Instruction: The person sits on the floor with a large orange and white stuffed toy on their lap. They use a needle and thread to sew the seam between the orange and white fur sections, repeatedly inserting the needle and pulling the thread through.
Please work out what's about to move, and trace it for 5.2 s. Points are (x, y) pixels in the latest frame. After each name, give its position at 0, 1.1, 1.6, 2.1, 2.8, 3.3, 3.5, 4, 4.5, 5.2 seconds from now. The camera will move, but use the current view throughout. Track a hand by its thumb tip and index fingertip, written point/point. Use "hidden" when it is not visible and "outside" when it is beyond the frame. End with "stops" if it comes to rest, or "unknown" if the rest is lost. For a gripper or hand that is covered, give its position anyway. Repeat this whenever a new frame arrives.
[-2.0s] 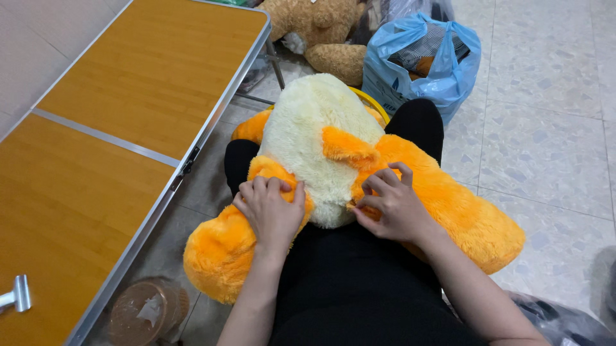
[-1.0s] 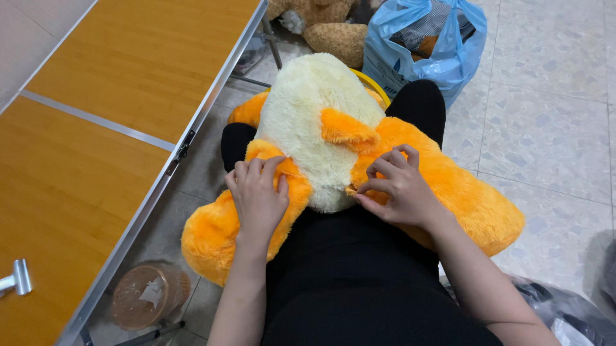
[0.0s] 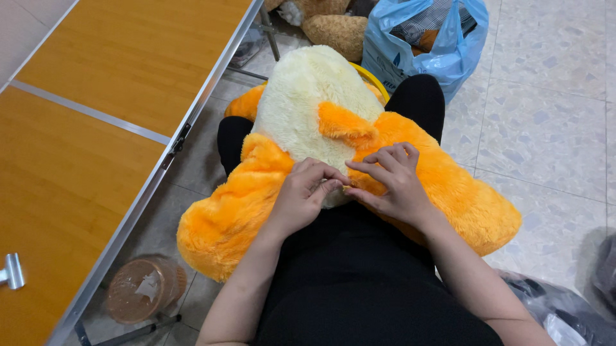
orange and white stuffed toy: (329, 150) (333, 147) (338, 143) (344, 139) (327, 149) (322, 135) (322, 136) (318, 135) (317, 133) (313, 138)
sewing needle with thread: (346, 185) (349, 180) (353, 168) hidden hidden hidden hidden hidden hidden hidden
left hand: (339, 183)/(343, 181) (344, 184)/(343, 178) (354, 175)/(352, 162) (337, 163)/(340, 152) (324, 187)/(330, 182) (329, 196)/(327, 193) (325, 199)/(325, 196) (328, 191)/(325, 192) stops
right hand: (349, 194)/(351, 168) (351, 181)/(360, 175) (361, 174)/(361, 165) (362, 182)/(372, 174) (348, 195)/(352, 185) (353, 193)/(359, 184) (356, 194)/(360, 188) (353, 196)/(362, 189) (349, 175)/(358, 168) (344, 188)/(352, 182)

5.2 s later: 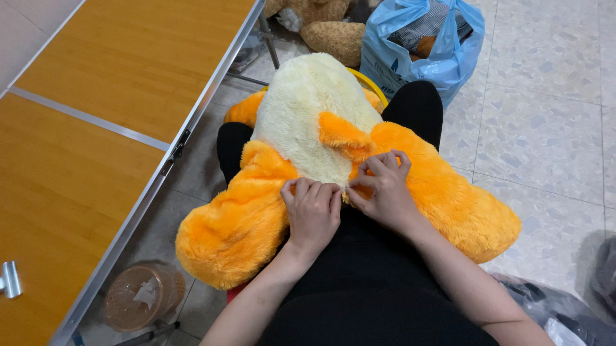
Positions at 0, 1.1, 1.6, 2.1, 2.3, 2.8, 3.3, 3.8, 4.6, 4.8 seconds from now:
orange and white stuffed toy: (329, 159) (325, 160) (327, 157) (330, 165) (328, 165) (324, 167) (318, 165) stops
sewing needle with thread: hidden hidden hidden (307, 161) (281, 146) (230, 140) (334, 189) (316, 181) (311, 177) (311, 180)
left hand: (339, 193)/(336, 192) (328, 193)/(331, 175) (343, 188)/(343, 186) (317, 155)/(318, 153) (283, 147)/(289, 146) (224, 146)/(222, 140) (335, 193)/(337, 185) (320, 182)/(317, 179) (315, 178)/(313, 174) (317, 181)/(314, 175)
right hand: (349, 191)/(355, 187) (345, 194)/(348, 187) (347, 198)/(351, 193) (344, 199)/(347, 189) (339, 206)/(339, 186) (346, 193)/(346, 193) (345, 176)/(343, 177) (332, 204)/(339, 192) (331, 197)/(331, 190) (330, 199)/(331, 193)

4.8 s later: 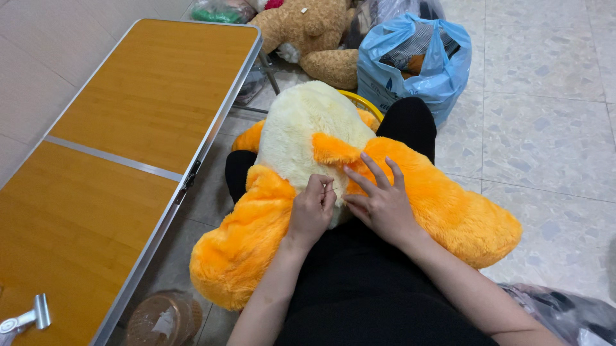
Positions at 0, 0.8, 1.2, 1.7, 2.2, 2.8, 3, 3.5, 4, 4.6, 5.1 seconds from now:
sewing needle with thread: (326, 186) (222, 176) hidden hidden hidden hidden hidden hidden hidden hidden hidden
left hand: (332, 187)/(329, 181) (232, 179)/(222, 162) (302, 193)/(316, 176) (315, 198)/(328, 191) (317, 199)/(326, 191) (318, 195)/(327, 190) (324, 192)/(330, 191) (326, 187)/(334, 187) (333, 190)/(337, 191) (330, 190)/(334, 191) (324, 190)/(335, 192)
right hand: (349, 206)/(348, 199) (349, 205)/(351, 192) (350, 200)/(354, 194) (351, 199)/(354, 194) (358, 188)/(357, 183) (352, 198)/(351, 188) (351, 198)/(350, 188) (347, 206)/(356, 194) (353, 205)/(359, 203) stops

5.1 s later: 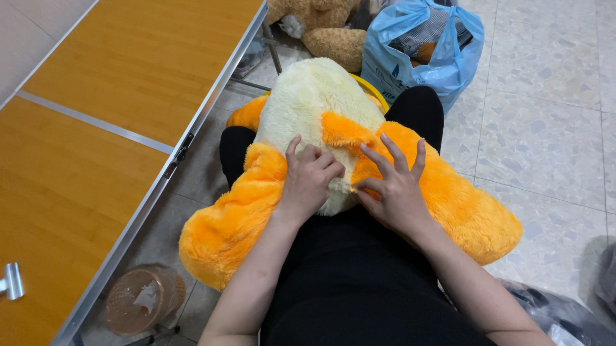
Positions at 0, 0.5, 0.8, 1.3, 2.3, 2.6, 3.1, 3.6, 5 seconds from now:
sewing needle with thread: hidden hidden hidden hidden (209, 159) (206, 147) (238, 143) (216, 159) hidden
left hand: (327, 172)/(339, 176) (340, 183)/(347, 183) (346, 204)/(354, 191) (347, 196)/(352, 193) (211, 159)/(212, 152) (209, 148)/(209, 142) (238, 145)/(238, 142) (218, 159)/(216, 158) (335, 175)/(341, 173)
right hand: (359, 194)/(362, 191) (357, 190)/(361, 185) (357, 190)/(362, 186) (357, 189)/(360, 183) (352, 218)/(348, 215) (361, 219)/(351, 220) (378, 206)/(355, 194) (350, 199)/(363, 179) (357, 194)/(366, 187)

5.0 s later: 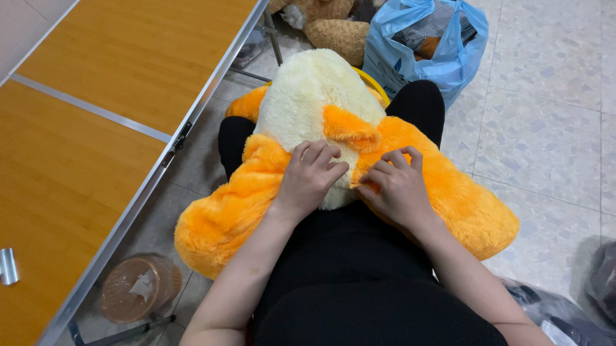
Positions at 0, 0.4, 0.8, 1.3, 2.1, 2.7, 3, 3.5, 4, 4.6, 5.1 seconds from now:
sewing needle with thread: hidden hidden hidden hidden (298, 177) (170, 165) (141, 176) hidden hidden hidden hidden
left hand: (336, 170)/(342, 168) (339, 170)/(342, 174) (338, 173)/(345, 177) (336, 181)/(349, 176) (304, 171)/(302, 170) (149, 170)/(161, 170) (117, 185)/(133, 183) (311, 167)/(321, 160) (338, 178)/(347, 173) (331, 196)/(343, 192) (335, 193)/(346, 187)

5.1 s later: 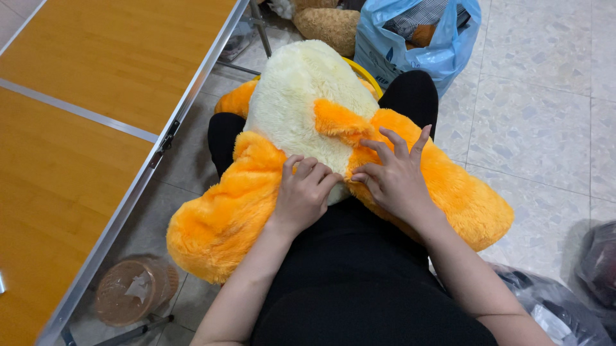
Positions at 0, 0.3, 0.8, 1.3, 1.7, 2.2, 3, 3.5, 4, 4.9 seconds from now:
sewing needle with thread: hidden hidden hidden hidden hidden hidden hidden hidden (351, 178) (223, 153)
left hand: (329, 184)/(340, 178) (327, 183)/(340, 177) (339, 180)/(339, 176) (342, 173)/(339, 170) (327, 173)/(331, 169) (327, 171)/(339, 167) (336, 180)/(345, 171) (336, 187)/(353, 173) (345, 192)/(354, 188) (224, 156)/(222, 151)
right hand: (356, 179)/(359, 174) (357, 176)/(364, 173) (358, 177)/(364, 173) (358, 178)/(363, 174) (356, 180)/(367, 168) (356, 182)/(366, 172) (360, 183)/(366, 175) (360, 182)/(363, 175) (356, 180)/(359, 174) (365, 211)/(356, 212)

